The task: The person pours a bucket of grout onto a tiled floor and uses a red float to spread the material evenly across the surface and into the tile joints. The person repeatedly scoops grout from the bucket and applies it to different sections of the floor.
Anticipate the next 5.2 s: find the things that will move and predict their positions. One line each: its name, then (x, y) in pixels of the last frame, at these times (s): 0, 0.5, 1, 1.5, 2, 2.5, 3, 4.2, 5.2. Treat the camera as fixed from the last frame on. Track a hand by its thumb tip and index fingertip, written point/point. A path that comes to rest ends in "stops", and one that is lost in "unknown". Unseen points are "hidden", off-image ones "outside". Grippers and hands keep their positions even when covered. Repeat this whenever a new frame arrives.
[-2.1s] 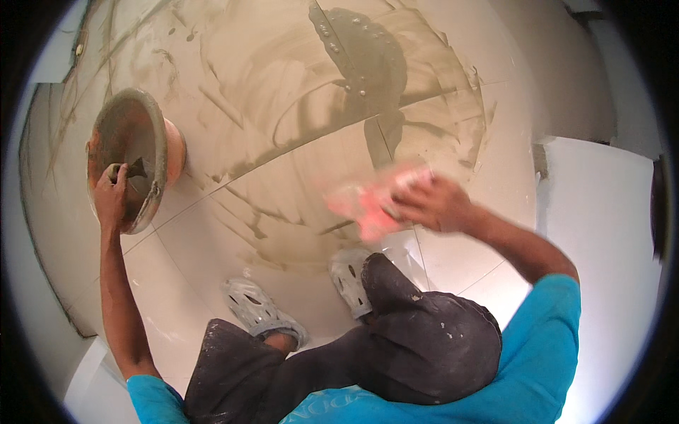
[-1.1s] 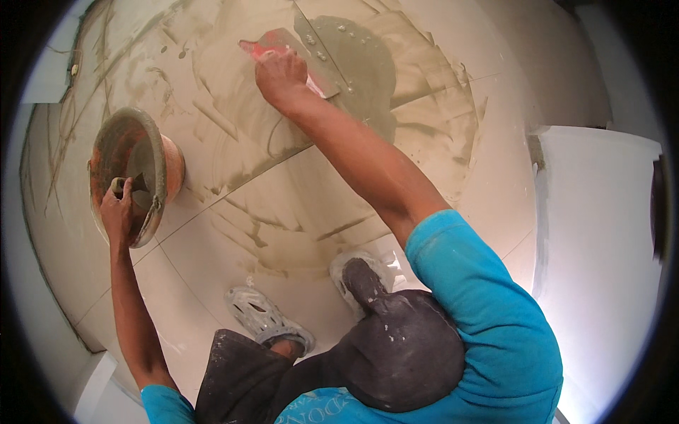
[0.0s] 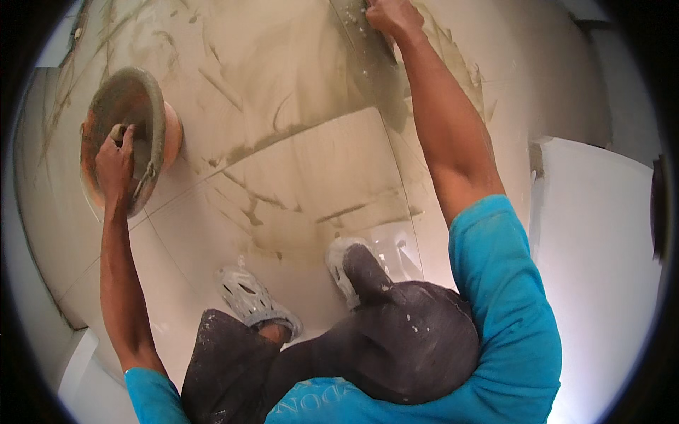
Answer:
red grout float: (380, 23) (369, 31) (424, 21) (327, 4) (255, 81) (355, 20) (306, 109) (383, 25) (338, 23)
small grout-covered trowel: (127, 132) (135, 129) (121, 135) (139, 121) (118, 149) (115, 147) (129, 131) (136, 129) (134, 136)
left hand: (131, 125)/(126, 126) (135, 125)/(129, 127) (125, 130)/(114, 129) (140, 120)/(134, 119) (119, 139)/(112, 146) (117, 137)/(109, 142) (131, 128)/(128, 127) (140, 123)/(135, 132) (135, 132)/(134, 136)
right hand: (376, 6)/(380, 6) (355, 9)/(360, 3) (416, 5)/(420, 2) (340, 4)/(340, 1) (263, 64)/(268, 61) outside/(376, 3) (318, 97)/(312, 90) (376, 36)/(381, 33) (359, 31)/(348, 20)

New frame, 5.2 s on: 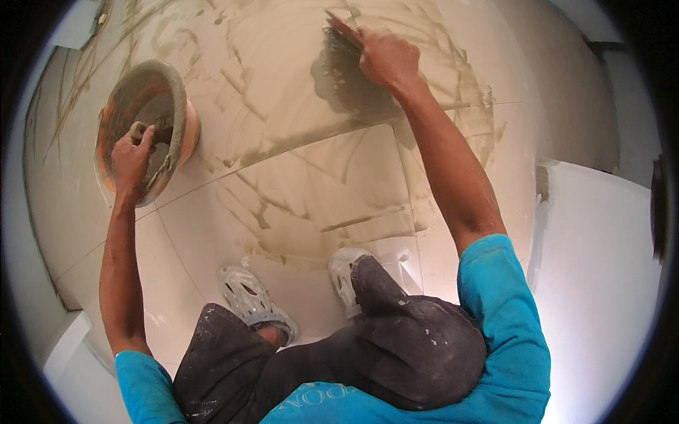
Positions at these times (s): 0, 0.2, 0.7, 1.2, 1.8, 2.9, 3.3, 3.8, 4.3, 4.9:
red grout float: (352, 38) (343, 58) (355, 60) (460, 118) (471, 206) (464, 207) stops
orange grout bucket: (145, 131) (145, 131) (145, 131) (145, 136) (145, 140) (307, 75) (331, 68) (344, 70) (341, 67) (347, 68)
small grout-covered trowel: (147, 132) (124, 147) (149, 123) (123, 169) (124, 171) (260, 43) (300, 32) (317, 38) (311, 38) (321, 39)
left hand: (149, 128)/(147, 132) (132, 139)/(127, 145) (155, 119)/(150, 120) (110, 169)/(104, 173) (110, 170)/(110, 157) (277, 42)/(264, 23) (319, 29)/outside (332, 29)/outside (324, 29)/outside (337, 30)/outside
right hand: (372, 47)/(362, 36) (354, 59)/(352, 49) (372, 52)/(368, 48) (479, 129)/(477, 118) (479, 222)/(480, 213) stops

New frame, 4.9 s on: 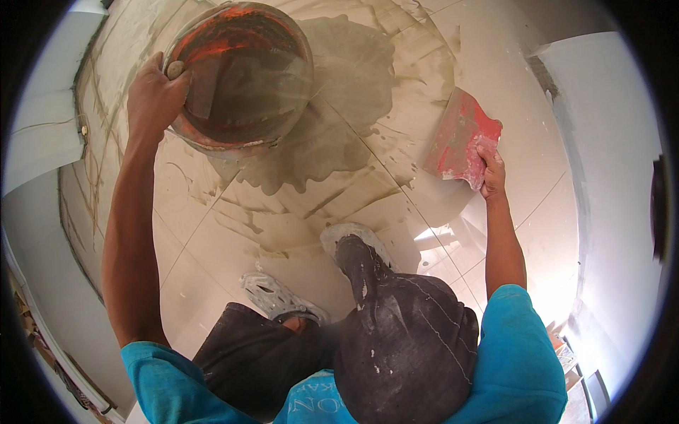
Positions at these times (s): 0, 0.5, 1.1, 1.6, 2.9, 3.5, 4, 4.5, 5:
red grout float: (463, 139) (462, 138) (462, 137) (464, 137) (197, 136) (172, 137) (190, 73) (226, 50) (241, 192)
orange grout bucket: (238, 78) (239, 75) (239, 79) (215, 86) (153, 242) (185, 250) stops
small grout-covered trowel: (191, 82) (193, 78) (197, 76) (166, 119) (163, 271) (188, 269) (184, 267) (183, 262) (180, 263)
left hand: (190, 71)/(168, 61) (191, 66)/(170, 59) (193, 64)/(173, 60) (158, 102)/(148, 96) (149, 280)/(152, 274) (172, 280)/(172, 271) (169, 276)/(168, 269) (171, 269)/(160, 272) (173, 268)/(151, 272)
right hand: (480, 149)/(477, 139) (480, 148)/(477, 139) (481, 148)/(477, 138) (483, 145)/(479, 136) (200, 131)/(202, 128) (177, 137)/(176, 128) (185, 60)/(193, 55) (218, 40)/(227, 34) (245, 185)/(242, 181)

